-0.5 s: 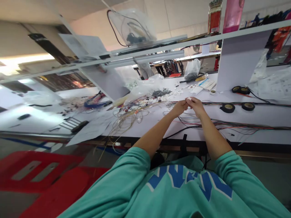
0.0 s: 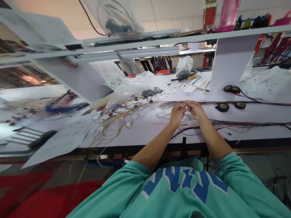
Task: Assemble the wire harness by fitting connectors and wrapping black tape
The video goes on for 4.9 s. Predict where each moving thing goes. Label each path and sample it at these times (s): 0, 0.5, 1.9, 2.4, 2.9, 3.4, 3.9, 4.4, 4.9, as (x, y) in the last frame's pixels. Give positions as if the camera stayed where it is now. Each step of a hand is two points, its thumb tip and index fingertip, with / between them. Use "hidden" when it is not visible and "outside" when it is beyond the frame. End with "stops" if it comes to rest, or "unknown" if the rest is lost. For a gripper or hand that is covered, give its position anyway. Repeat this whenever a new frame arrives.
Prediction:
multicolored wire harness with white connector: (193, 123) (199, 122) (190, 123) (192, 124) (190, 125) (194, 124) stops
large black tape roll: (222, 107) (222, 107) (190, 111) (193, 112) (179, 106) (180, 113) (189, 116) (181, 102) (175, 108)
left hand: (187, 107)/(183, 108) (183, 107)/(182, 105) (188, 108)/(189, 108) (189, 109)/(189, 109) (193, 115)/(186, 116) (190, 116)/(184, 115) (189, 115)/(188, 115) (191, 114)/(186, 107) (188, 115)/(184, 110)
right hand: (185, 99)/(184, 103) (211, 99)/(209, 96) (191, 114)/(189, 110) (191, 114)/(187, 111) (186, 113)/(183, 111) (191, 106)/(188, 105) (187, 110)/(188, 104) (190, 107)/(192, 109) (192, 105)/(196, 109)

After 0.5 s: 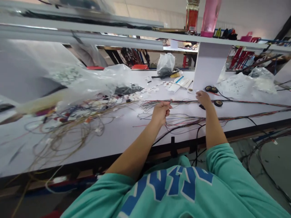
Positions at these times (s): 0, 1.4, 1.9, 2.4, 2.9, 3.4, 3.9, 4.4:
multicolored wire harness with white connector: (186, 121) (179, 122) (180, 123) (178, 124) (182, 123) stops
large black tape roll: (203, 106) (180, 110) (182, 111) (168, 105) (170, 113) (179, 115) (171, 101) (167, 108)
left hand: (170, 107)/(169, 104) (177, 108)/(177, 107) (177, 109)/(177, 109) (181, 114)/(174, 115) (179, 115)/(172, 115) (177, 114)/(176, 114) (179, 113)/(174, 106) (178, 115)/(173, 109)
right hand: (196, 98)/(194, 95) (179, 113)/(177, 109) (178, 113)/(175, 111) (174, 113)/(171, 110) (179, 106)/(176, 105) (176, 109)/(176, 104) (178, 107)/(180, 108) (180, 105)/(184, 109)

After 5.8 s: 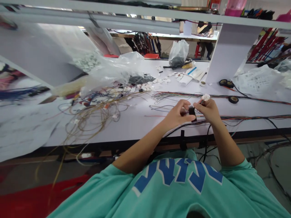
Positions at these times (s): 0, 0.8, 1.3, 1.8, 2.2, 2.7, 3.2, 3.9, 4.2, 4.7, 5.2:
multicolored wire harness with white connector: (200, 117) (173, 110) (175, 110) (159, 107) (175, 112) (169, 111) (175, 113) (178, 110) (178, 113) (174, 112) (177, 108)
large black tape roll: (192, 113) (180, 108) (168, 115) (168, 113) (164, 119) (169, 119) (168, 118) (175, 119) (173, 119) (182, 112) (176, 117)
left hand: (195, 119)/(190, 110) (167, 99)/(165, 106) (159, 98)/(160, 101) (158, 101)/(157, 105) (156, 101)/(158, 102) (168, 109)/(165, 111) (165, 106)/(164, 110) (165, 100)/(166, 104) (166, 101)/(165, 107) (170, 106)/(171, 110) (171, 97)/(173, 101)
right hand: (192, 104)/(197, 107) (172, 108)/(172, 103) (171, 104)/(164, 101) (170, 126)/(164, 122) (165, 107)/(166, 110) (165, 114)/(168, 112) (167, 131)/(165, 135) (179, 111)/(170, 109) (171, 130)/(172, 133) (180, 110)/(177, 111) (176, 111)/(177, 112)

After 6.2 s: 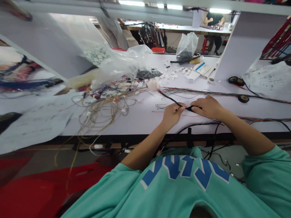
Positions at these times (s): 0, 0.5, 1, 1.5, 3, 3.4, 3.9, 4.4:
multicolored wire harness with white connector: (186, 108) (187, 105) (190, 109) (196, 104) (198, 110) (194, 113) (200, 110) (202, 110)
large black tape roll: (196, 108) (192, 119) (199, 109) (193, 110) (198, 120) (201, 120) (205, 123) (200, 119)
left hand: (185, 107)/(186, 108) (187, 100)/(185, 106) (188, 103)/(187, 107) (190, 93)/(192, 97) (195, 103)/(194, 107) (193, 107)/(191, 111) (195, 103)/(197, 107) (203, 107)/(200, 112)
right hand: (192, 108)/(190, 107) (194, 118)/(183, 118) (196, 108)/(193, 106) (196, 108)/(194, 107) (204, 116)/(195, 111) (203, 127)/(199, 124) (201, 110)/(198, 113) (201, 110)/(201, 112)

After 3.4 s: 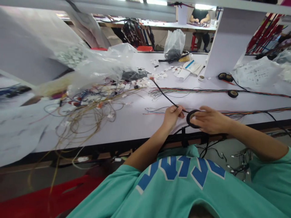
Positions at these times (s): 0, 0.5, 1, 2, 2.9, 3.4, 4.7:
multicolored wire harness with white connector: (186, 112) (192, 109) (195, 108) (196, 106) (195, 108) (195, 106) (195, 104)
large black tape roll: (194, 119) (198, 121) (193, 117) (200, 107) (200, 105) (200, 105) (201, 102)
left hand: (185, 106)/(184, 110) (187, 102)/(188, 105) (195, 105)/(192, 110) (199, 102)/(195, 105) (194, 105)/(195, 107) (193, 102)/(194, 106) (193, 101)/(194, 105)
right hand: (196, 125)/(192, 123) (193, 108)/(191, 111) (193, 108)/(193, 110) (200, 108)/(195, 105) (197, 106)/(195, 105) (197, 104)/(197, 105) (195, 103)/(196, 103)

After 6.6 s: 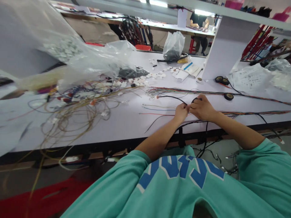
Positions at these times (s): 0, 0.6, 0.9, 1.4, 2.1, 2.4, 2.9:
multicolored wire harness with white connector: (188, 107) (193, 107) (192, 109) (181, 111) (189, 112) (190, 112) (185, 113)
large black tape roll: (196, 102) (206, 97) (210, 99) (219, 98) stops
right hand: (191, 109)/(192, 114) (203, 96)/(201, 96) (204, 99)/(204, 99) (212, 98)/(216, 96) (187, 116)/(185, 107) (194, 115)/(190, 108) (192, 111)/(190, 110)

